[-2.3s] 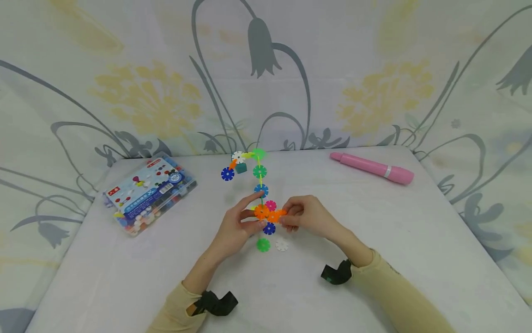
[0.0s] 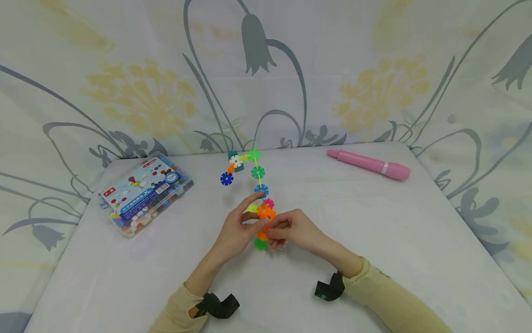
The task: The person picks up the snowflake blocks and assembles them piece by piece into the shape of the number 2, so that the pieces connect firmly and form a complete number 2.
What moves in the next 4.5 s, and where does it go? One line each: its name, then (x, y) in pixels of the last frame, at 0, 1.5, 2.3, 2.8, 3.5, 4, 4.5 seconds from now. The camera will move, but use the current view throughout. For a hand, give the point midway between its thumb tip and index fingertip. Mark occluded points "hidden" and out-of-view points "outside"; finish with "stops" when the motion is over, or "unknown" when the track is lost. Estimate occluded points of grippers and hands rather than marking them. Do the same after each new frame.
orange snowflake block: (263, 235) (261, 230) (261, 239) (261, 238) (256, 233) (250, 228) (249, 231)
white snowflake block: (279, 246) (278, 240) (268, 231) (268, 231) (266, 234) (260, 229) (260, 231)
left hand: (269, 207) (261, 209) (264, 214) (265, 214) (272, 218) (266, 216) (265, 217)
right hand: (268, 234) (280, 237) (273, 231) (272, 232) (271, 233) (281, 219) (273, 215)

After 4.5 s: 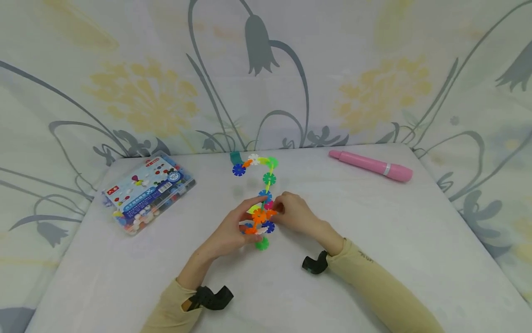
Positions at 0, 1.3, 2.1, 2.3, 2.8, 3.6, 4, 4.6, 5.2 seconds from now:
curved chain of multicolored snowflake blocks: (266, 194) (271, 197) (273, 197) (273, 197) (272, 198) (275, 200) (274, 199) (271, 196) (267, 194)
orange snowflake block: (271, 214) (275, 229) (275, 229) (277, 229) (274, 228) stops
right hand: (274, 215) (278, 226) stops

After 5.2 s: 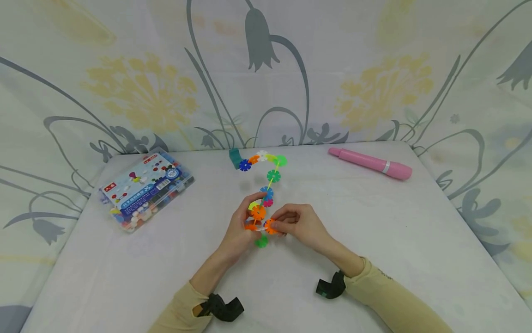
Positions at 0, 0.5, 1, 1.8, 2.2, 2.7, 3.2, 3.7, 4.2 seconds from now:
orange snowflake block: (251, 227) (253, 228) (253, 237) (257, 238) (255, 236) (249, 233) (247, 233) (245, 222) (246, 222)
dark blue snowflake block: (267, 225) (267, 225) (267, 225) (267, 225) (267, 225) (267, 225) (273, 225) (275, 225) (278, 219)

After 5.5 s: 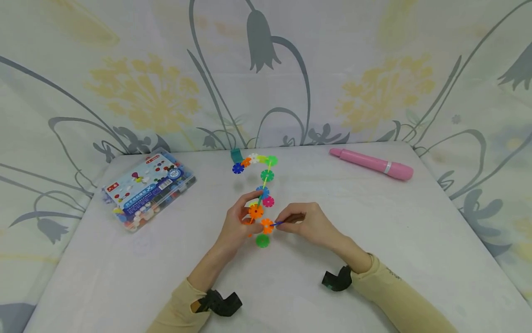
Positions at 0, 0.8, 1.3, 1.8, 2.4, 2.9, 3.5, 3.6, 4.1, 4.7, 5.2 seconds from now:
curved chain of multicolored snowflake blocks: (263, 191) (253, 186) (252, 184) (253, 185) (256, 187) (255, 187) (257, 188) (257, 188) (256, 187) (257, 189) (261, 192)
orange snowflake block: (268, 226) (259, 221) (257, 219) (258, 220) (261, 221) (259, 221) (261, 223) stops
dark blue snowflake block: (278, 224) (270, 220) (269, 216) (270, 218) (272, 219) (271, 218) (271, 222) (271, 222) (272, 222) stops
green snowflake block: (263, 240) (263, 240) (268, 238) (283, 217) (282, 218) (281, 218) (281, 221) (281, 221) (282, 221) (282, 217) (283, 217)
left hand: (265, 208) (256, 202) (254, 200) (256, 201) (258, 203) (258, 203) (260, 205) (260, 205) (260, 204) (261, 203) (264, 206)
right hand: (279, 225) (264, 237) (270, 237) (287, 212) (284, 212) (284, 213) (283, 216) (283, 216) (284, 215) (284, 211) (284, 211)

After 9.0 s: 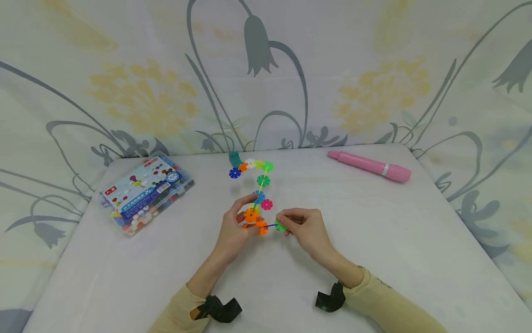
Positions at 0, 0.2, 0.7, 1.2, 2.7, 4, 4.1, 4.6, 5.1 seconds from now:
orange snowflake block: (244, 226) (246, 227) (248, 228) (243, 225) (233, 220) (239, 223) stops
dark blue snowflake block: (272, 225) (272, 226) (272, 228) (270, 225) (262, 219) (264, 223) stops
green snowflake block: (280, 225) (281, 226) (280, 228) (278, 226) (272, 217) (274, 221) stops
pink snowflake block: (267, 204) (267, 204) (267, 204) (267, 204) (274, 203) (286, 219) stops
left hand: (262, 210) (263, 211) (264, 213) (262, 210) (252, 205) (256, 209) stops
right hand: (279, 217) (280, 217) (278, 219) (276, 216) (272, 205) (287, 222) stops

